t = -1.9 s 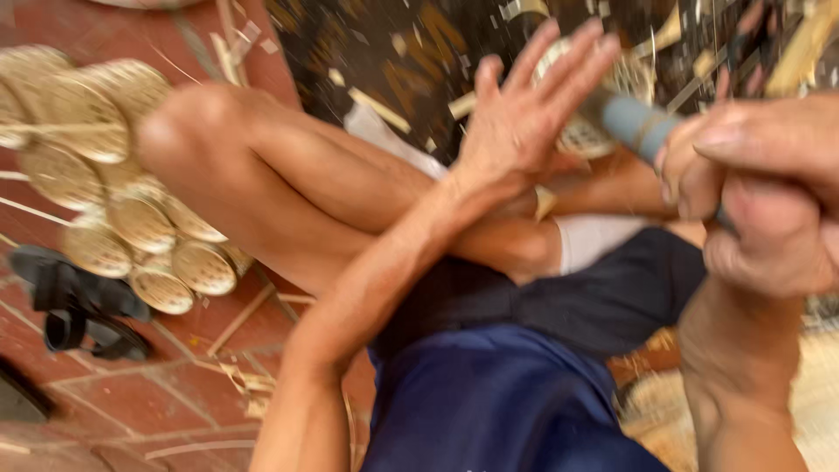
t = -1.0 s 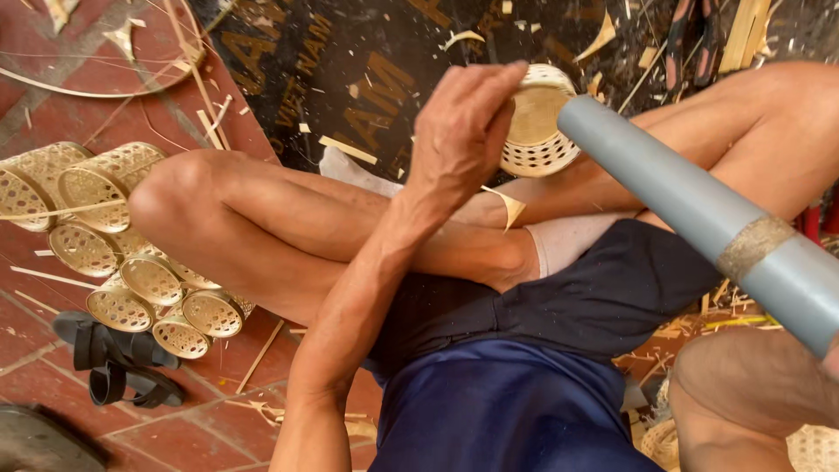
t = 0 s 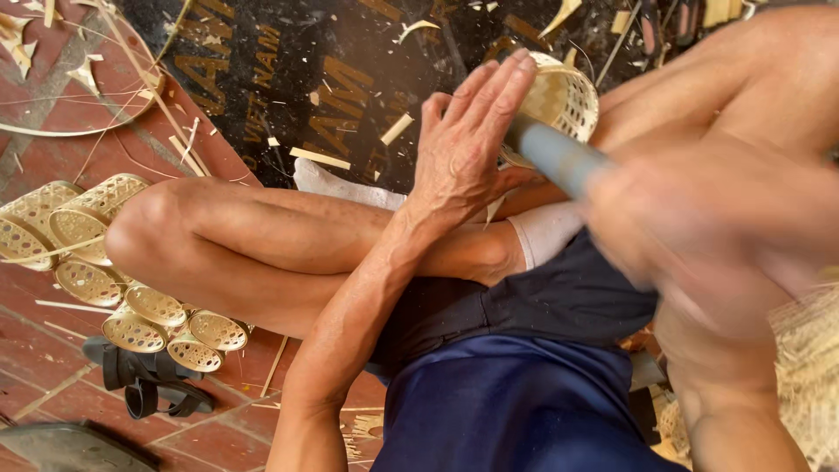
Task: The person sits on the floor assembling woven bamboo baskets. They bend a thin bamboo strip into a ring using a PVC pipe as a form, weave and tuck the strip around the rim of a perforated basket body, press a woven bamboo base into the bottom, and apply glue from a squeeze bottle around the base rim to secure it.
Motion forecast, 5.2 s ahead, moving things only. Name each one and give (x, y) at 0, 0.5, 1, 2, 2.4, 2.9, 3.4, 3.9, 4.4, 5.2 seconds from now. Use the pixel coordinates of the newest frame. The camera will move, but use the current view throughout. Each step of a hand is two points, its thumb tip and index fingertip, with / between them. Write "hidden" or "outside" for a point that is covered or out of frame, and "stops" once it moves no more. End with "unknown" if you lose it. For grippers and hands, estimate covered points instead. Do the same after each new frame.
woven bamboo basket: (551, 108) (554, 102) (561, 84) (345, 9) (375, 38) (446, 58) (496, 175) (500, 191) (467, 169) (473, 171)
grey PVC pipe: (577, 168) (609, 169) (579, 123) outside outside (524, 100) stops
left hand: (530, 186)/(528, 65) (536, 176)/(529, 54) (543, 146)/(537, 22) (249, 69)/outside (277, 87)/(359, 10) (363, 112)/(402, 20) (468, 192)/(449, 140) (480, 238)/(478, 229) (454, 212)/(433, 198) (471, 197)/(457, 175)
right hand: (703, 225)/(648, 200) (691, 199)/(665, 170) (632, 177)/(599, 146) outside outside (552, 104)/(570, 62) (537, 220)/(541, 205) (534, 242)/(536, 231) (507, 203)/(523, 182) (511, 185)/(519, 165)

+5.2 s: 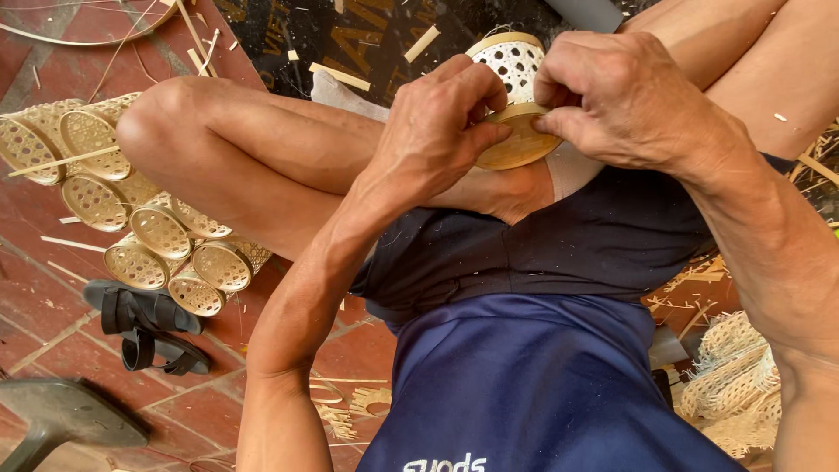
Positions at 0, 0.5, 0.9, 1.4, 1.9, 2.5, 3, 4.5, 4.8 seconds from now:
woven bamboo basket: (509, 101) (500, 95) (476, 103) (457, 110) (460, 111) (449, 107) (436, 108) (510, 94) (481, 106)
left hand: (504, 130)/(492, 101) (477, 114)/(465, 76) (477, 118)/(468, 100) (440, 129)/(445, 83) (453, 117)/(452, 94) (443, 138)/(433, 113) (431, 149)/(413, 127) (525, 147)/(481, 26) (488, 156)/(477, 54)
right hand: (547, 122)/(559, 97) (547, 112)/(563, 85) (511, 127)/(524, 106) (492, 119)/(510, 95) (491, 130)/(505, 103) (493, 134)/(503, 108) (483, 138)/(486, 111) (569, 114)/(576, 79) outside

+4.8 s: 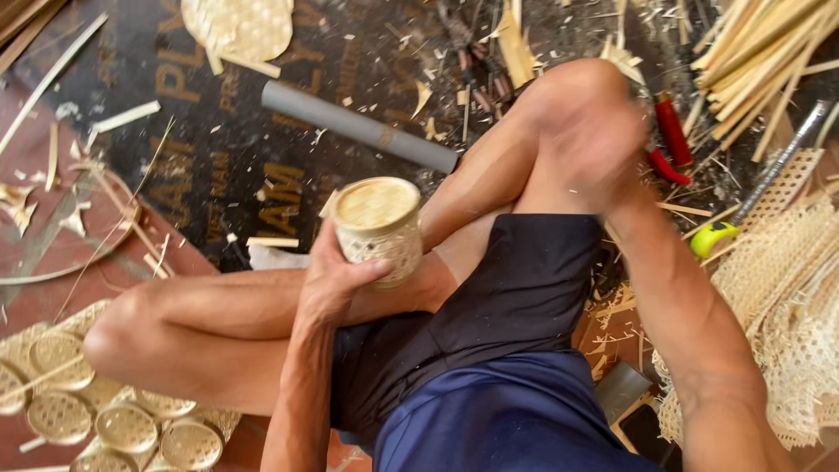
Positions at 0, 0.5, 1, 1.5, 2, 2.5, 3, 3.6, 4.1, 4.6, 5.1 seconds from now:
woven bamboo basket: (379, 229) (394, 211) (435, 241) (457, 248) (460, 248) (460, 243) (446, 227) (453, 230) (413, 212) (392, 233) (391, 237)
glue squeeze bottle with red cap: hidden hidden (590, 134) (524, 174) (515, 184) (519, 167) (569, 116) (507, 155) (625, 110) (582, 221) (618, 205)
left hand: (392, 262)/(367, 196) (413, 268)/(371, 177) (396, 318)/(423, 201) (413, 335)/(442, 207) (423, 336)/(445, 206) (422, 328)/(446, 201) (424, 317)/(428, 187) (439, 317)/(426, 188) (442, 283)/(360, 176) (404, 252)/(364, 251) (412, 253)/(341, 244)

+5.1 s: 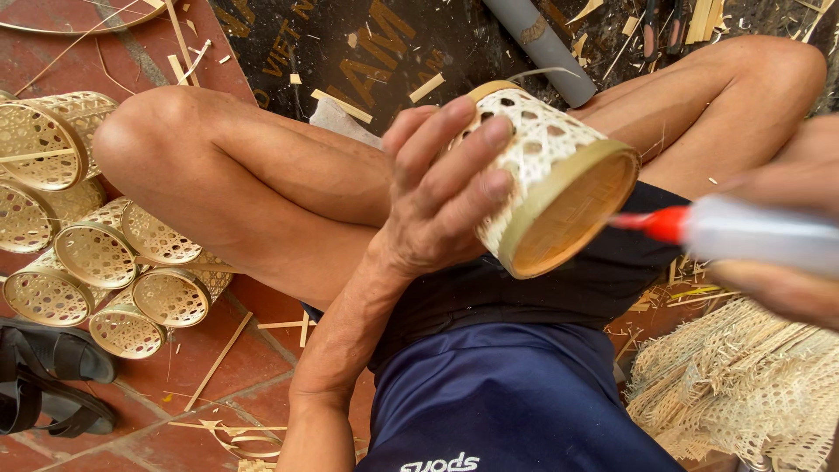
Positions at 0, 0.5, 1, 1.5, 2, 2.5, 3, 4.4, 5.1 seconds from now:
woven bamboo basket: (540, 177) (547, 172) (553, 175) (563, 209) (587, 213) (497, 97) (492, 96) (578, 124) (569, 121)
glue squeeze bottle with red cap: (747, 235) (741, 197) (777, 195) (618, 279) (635, 274) (732, 180) (625, 179) (651, 153) (627, 159)
left hand: (531, 202)/(502, 163) (558, 240)/(498, 126) (555, 252)/(503, 117) (518, 296)/(523, 139) (541, 307)/(559, 151) (410, 142)/(520, 94) (377, 127)/(513, 90) (470, 164)/(572, 126) (475, 163)/(573, 124)
right hand: (706, 268)/(691, 208) (683, 226)/(707, 165) (683, 234)/(720, 166) (600, 307)/(599, 226) (603, 289)/(601, 221) (669, 214)/(640, 177) (588, 204)/(596, 153) (620, 182)/(658, 140) (600, 167)/(619, 122)

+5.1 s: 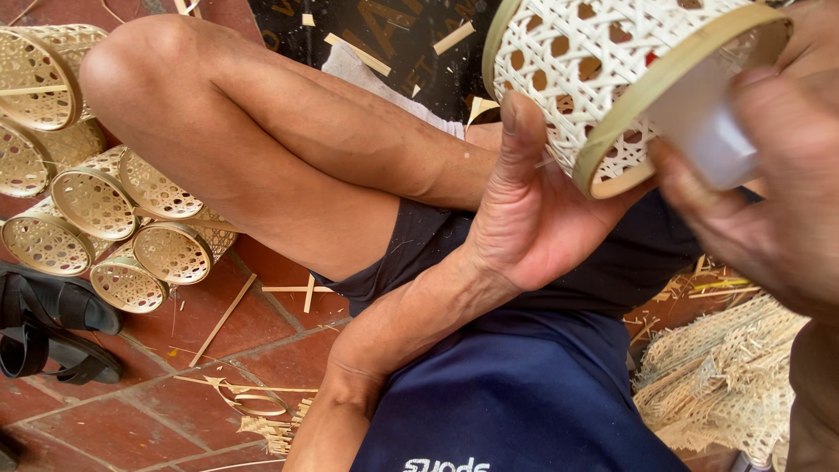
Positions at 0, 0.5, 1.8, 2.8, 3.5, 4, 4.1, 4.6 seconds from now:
woven bamboo basket: (627, 76) (635, 82) (570, 90) (562, 112) (571, 106) (582, 101) (581, 100) (483, 34)
glue squeeze bottle with red cap: (701, 121) (703, 126) (601, 103) (567, 109) (587, 115) (582, 128) (580, 126) outside
left hand: (512, 120)/(626, 83) (513, 123)/(623, 87) (462, 112)/(588, 90) (461, 90)/(564, 92) (465, 89)/(587, 80) (469, 91)/(588, 88) (470, 94)/(585, 92) (400, 60)/(498, 21)
right hand: (662, 131)/(702, 72) (682, 115)/(730, 56) (607, 175)/(617, 118) (561, 187)/(607, 76) (609, 146)/(608, 90) (623, 157)/(601, 97) (625, 155)/(610, 102) outside

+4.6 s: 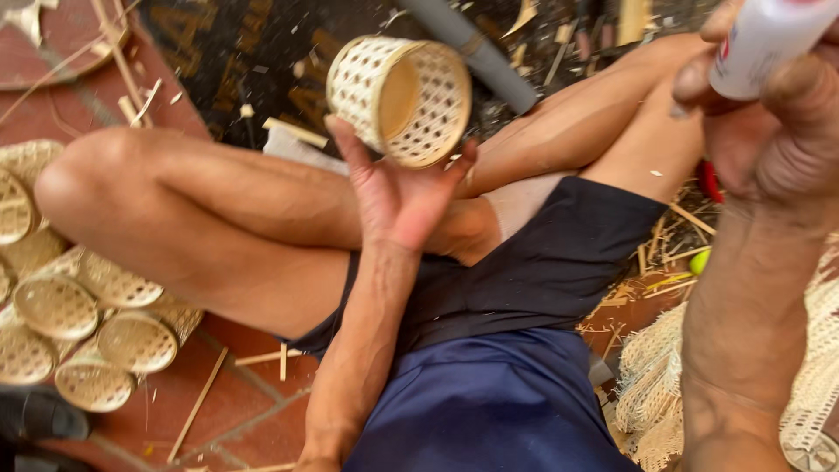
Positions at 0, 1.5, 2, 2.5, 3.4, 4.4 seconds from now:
woven bamboo basket: (399, 100) (405, 105) (348, 118) (410, 68) (394, 53) (372, 27)
glue squeeze bottle with red cap: (771, 37) hidden outside hidden hidden hidden
left hand: (331, 130)/(411, 88) (363, 108)/(399, 90) (323, 110)/(333, 97) (403, 50)/(359, 25) (357, 42)/(358, 16) outside

